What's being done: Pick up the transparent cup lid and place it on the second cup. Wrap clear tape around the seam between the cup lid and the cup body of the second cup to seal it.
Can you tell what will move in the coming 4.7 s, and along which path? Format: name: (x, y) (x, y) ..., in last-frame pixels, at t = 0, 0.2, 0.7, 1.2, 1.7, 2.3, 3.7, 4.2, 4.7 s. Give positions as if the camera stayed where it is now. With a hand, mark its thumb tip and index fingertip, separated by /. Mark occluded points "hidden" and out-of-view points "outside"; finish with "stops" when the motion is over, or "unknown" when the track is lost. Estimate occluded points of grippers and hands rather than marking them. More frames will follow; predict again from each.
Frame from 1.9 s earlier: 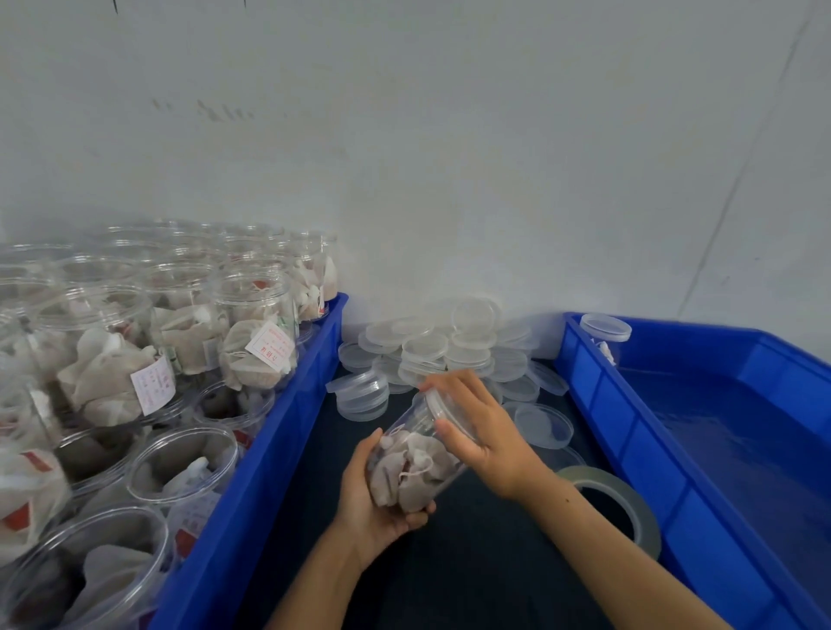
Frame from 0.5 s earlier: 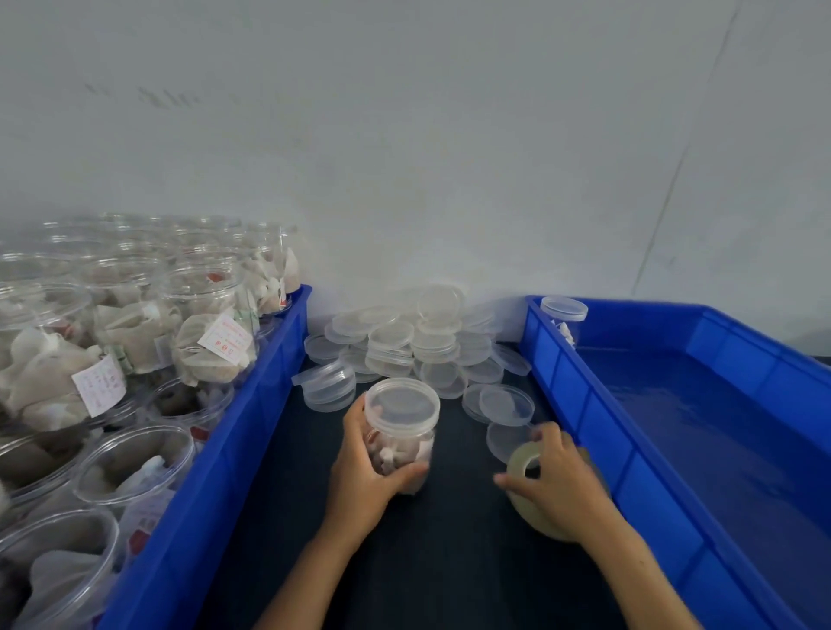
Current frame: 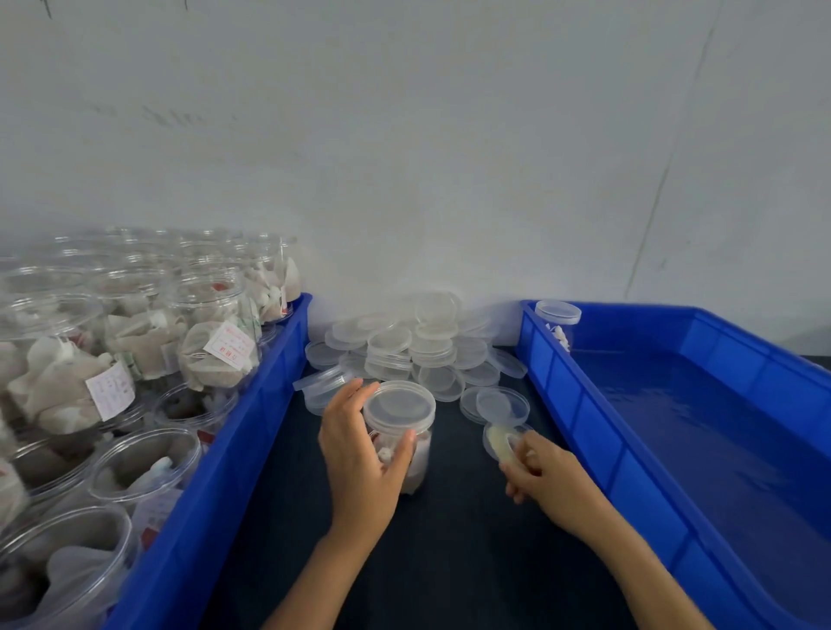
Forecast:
clear lidded plastic cup with white bags: (400, 439) (399, 439) (399, 439) (399, 439) (399, 439) (399, 439) (393, 449) (402, 472) (402, 466)
roll of clear tape: (509, 451) (478, 422) (462, 414) (464, 433) (476, 465) (462, 446) (437, 407) (464, 453) (461, 444)
left hand: (416, 432)/(376, 385) (422, 415)/(417, 387) (439, 411)/(432, 405) (433, 402)/(439, 409) (464, 451)/(463, 451) (402, 458)/(404, 448) (395, 420)/(395, 429) (385, 411)/(392, 416) (385, 418)/(392, 419)
right hand: (502, 461)/(515, 468) (474, 432)/(479, 439) (454, 449)/(462, 443) (461, 439)/(469, 445) (467, 460)/(452, 461) (438, 465)/(442, 476) (426, 420)/(438, 441) (426, 412)/(434, 434) (421, 410)/(433, 437)

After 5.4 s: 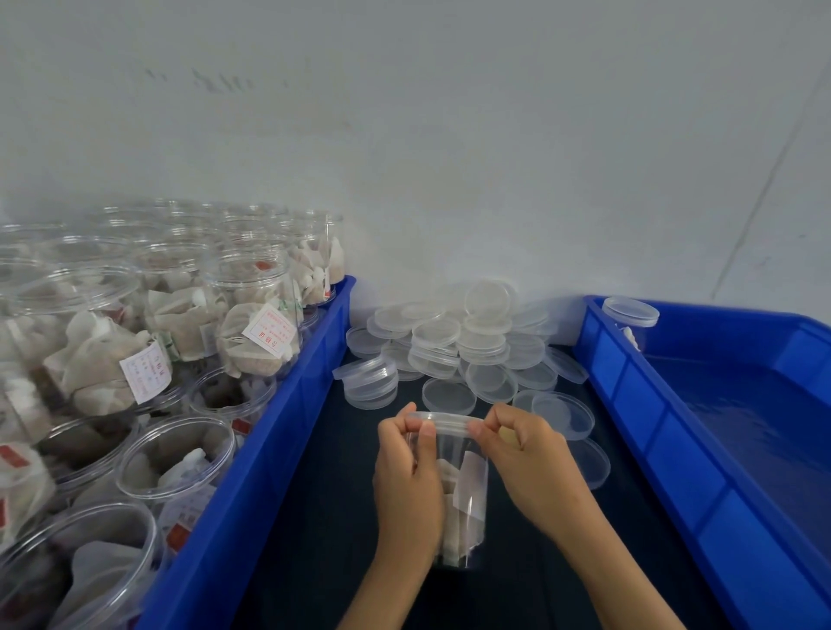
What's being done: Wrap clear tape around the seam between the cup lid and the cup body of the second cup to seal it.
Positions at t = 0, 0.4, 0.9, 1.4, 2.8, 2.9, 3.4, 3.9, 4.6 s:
clear lidded plastic cup with white bags: (448, 490) (446, 489) (442, 496) (437, 503) (440, 510) (439, 509) (444, 505) (430, 494) (426, 496)
roll of clear tape: (517, 448) (515, 446) (507, 445) (511, 433) (538, 501) (535, 502) (532, 507) (533, 475) hidden
left hand: (426, 418)/(430, 424) (424, 427)/(401, 423) (442, 430)/(422, 390) (444, 444)/(433, 420) (392, 428)/(444, 439) (395, 430)/(442, 443) (483, 480)/(412, 425) (477, 499)/(401, 433) (462, 511)/(402, 433)
right hand: (472, 415)/(485, 449) (471, 415)/(487, 450) (457, 422)/(473, 450) (464, 424)/(493, 464) (456, 439)/(481, 453) (452, 438)/(483, 456) (459, 437)/(478, 460) (476, 417)/(482, 444) (477, 434)/(473, 433)

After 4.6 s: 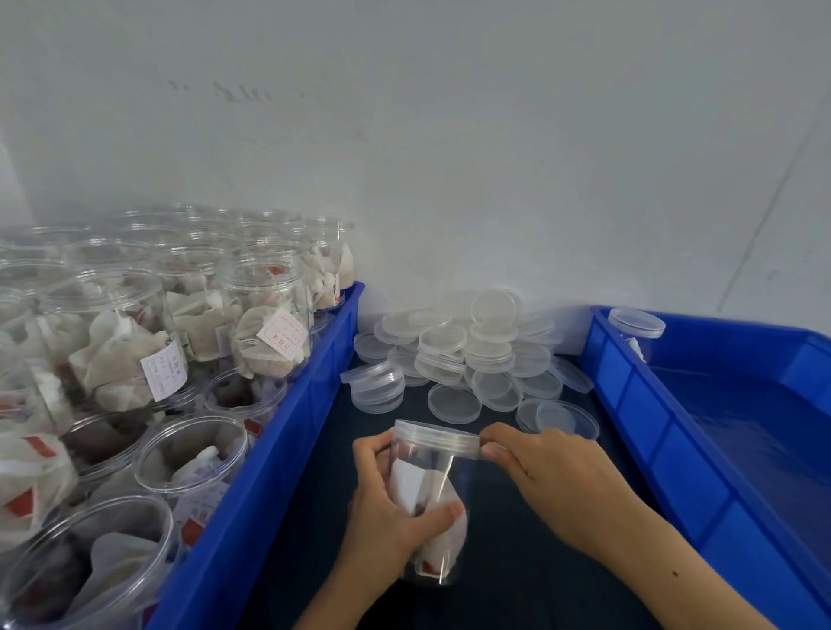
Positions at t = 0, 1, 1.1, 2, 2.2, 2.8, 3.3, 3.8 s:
clear lidded plastic cup with white bags: (431, 499) (429, 495) (432, 495) (408, 498) (403, 497) (416, 492) stops
roll of clear tape: hidden hidden hidden hidden hidden (579, 461) (579, 476) (579, 492)
left hand: (466, 514)/(410, 436) (446, 506)/(414, 428) (454, 494)/(400, 416) (432, 446)/(401, 428) (423, 447)/(402, 431) (431, 442)/(431, 431) (430, 432)/(445, 434) (437, 476)/(435, 411)
right hand: (482, 439)/(479, 438) (467, 434)/(440, 410) (469, 432)/(442, 410) (457, 444)/(459, 469) (451, 438)/(459, 463) (484, 461)/(464, 434) (470, 448)/(437, 402) (480, 472)/(440, 414)

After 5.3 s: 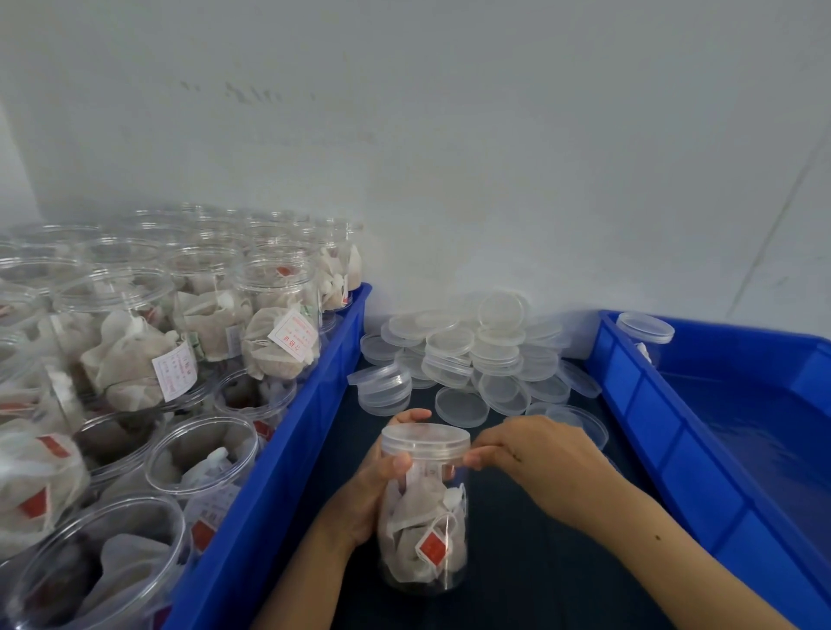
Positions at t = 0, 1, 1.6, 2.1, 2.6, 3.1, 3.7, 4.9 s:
roll of clear tape: hidden (529, 493) (531, 503) (513, 475) (513, 471) (532, 489) (516, 486) (491, 463)
left hand: (431, 470)/(435, 419) (442, 461)/(449, 430) (486, 485)/(421, 422) (468, 470)/(427, 419) (437, 466)/(426, 422) (442, 464)/(429, 421) (435, 464)/(419, 400) (439, 456)/(421, 412)
right hand: (458, 447)/(478, 465) (455, 455)/(452, 466) (460, 447)/(444, 459) (472, 439)/(491, 468) (465, 441)/(472, 461) (464, 445)/(473, 481) (446, 458)/(479, 471) (452, 435)/(462, 457)

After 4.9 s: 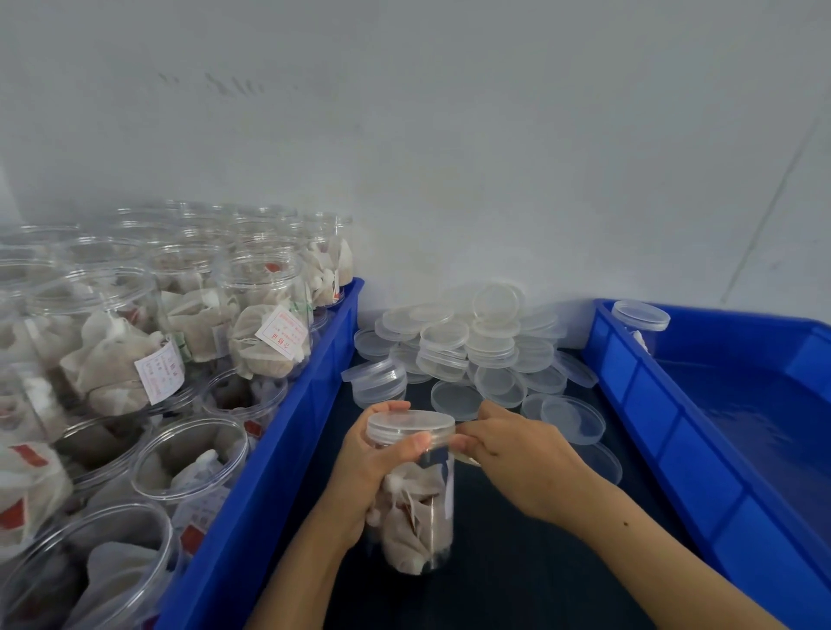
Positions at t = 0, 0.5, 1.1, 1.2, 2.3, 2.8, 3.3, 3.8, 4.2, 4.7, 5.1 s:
clear lidded plastic cup with white bags: (412, 491) (412, 493) (418, 499) (416, 505) (420, 490) (420, 496) (439, 522) (425, 489) (425, 484) (415, 474) (426, 465)
roll of clear tape: (487, 457) (489, 454) hidden hidden (560, 470) (561, 492) (516, 387) (514, 449) (527, 487) (518, 486) (521, 481)
left hand: (433, 452)/(415, 407) (436, 459)/(414, 410) (448, 474)/(415, 399) (471, 464)/(422, 408) (464, 466)/(439, 412) (467, 468)/(441, 410) (486, 508)/(472, 438) (469, 477)/(452, 395) (467, 436)/(437, 395) (454, 418)/(432, 405) (451, 398)/(441, 388)
right hand: (446, 429)/(457, 452) (457, 432)/(458, 446) (462, 444)/(455, 451) (462, 451)/(449, 455) (460, 460)/(468, 471) (462, 487)/(470, 479) (499, 355)/(489, 374) (492, 450)/(492, 399) (482, 523)/(461, 480) (465, 544)/(462, 507) (394, 490)/(462, 381)

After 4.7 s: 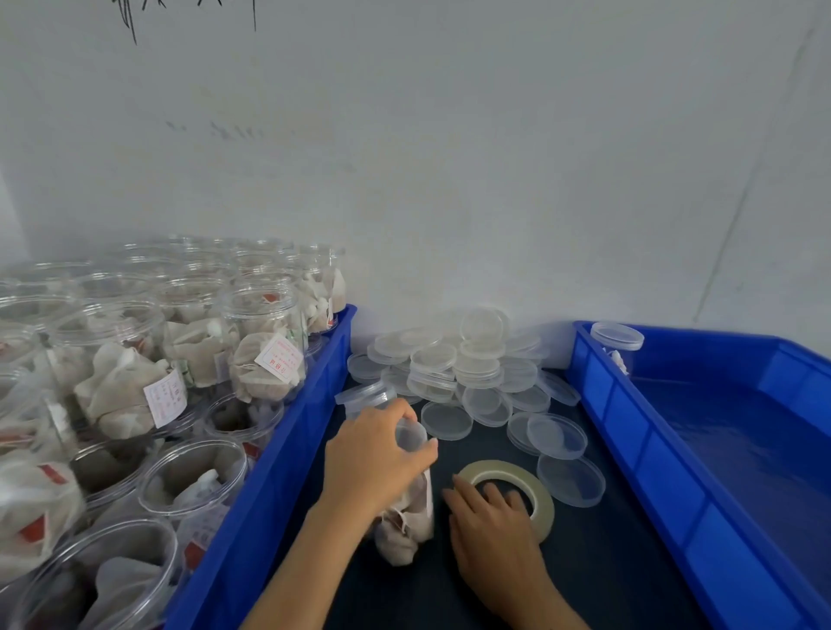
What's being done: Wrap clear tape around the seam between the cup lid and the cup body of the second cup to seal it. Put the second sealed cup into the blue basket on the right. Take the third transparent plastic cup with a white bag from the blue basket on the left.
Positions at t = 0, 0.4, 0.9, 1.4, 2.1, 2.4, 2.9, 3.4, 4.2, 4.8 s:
clear lidded plastic cup with white bags: (403, 488) (413, 479) (533, 406) (709, 313) (645, 372) (641, 380) (641, 375) stops
clear open plastic cup with white bags: (265, 342) (265, 342) (265, 342) (265, 342) (265, 342) (265, 342) (265, 342) (265, 342) (259, 323) (318, 290)
left hand: (439, 435)/(418, 424) (436, 417)/(427, 407) (548, 442)/(522, 391) (757, 366)/(686, 322) (624, 367)/(623, 345) (624, 361)/(625, 325) (631, 369)/(633, 357) (497, 385)/(508, 366) (279, 344)/(207, 338) (316, 322)/(270, 286)
right hand: (453, 559)/(449, 523) (383, 505)/(445, 400) (528, 412)/(582, 327) (675, 315)/(725, 299) (619, 380)/(653, 360) (617, 381)/(641, 367) (654, 384)/(663, 365) (497, 383)/(484, 373) (285, 342)/(305, 308) (294, 316)/(346, 267)

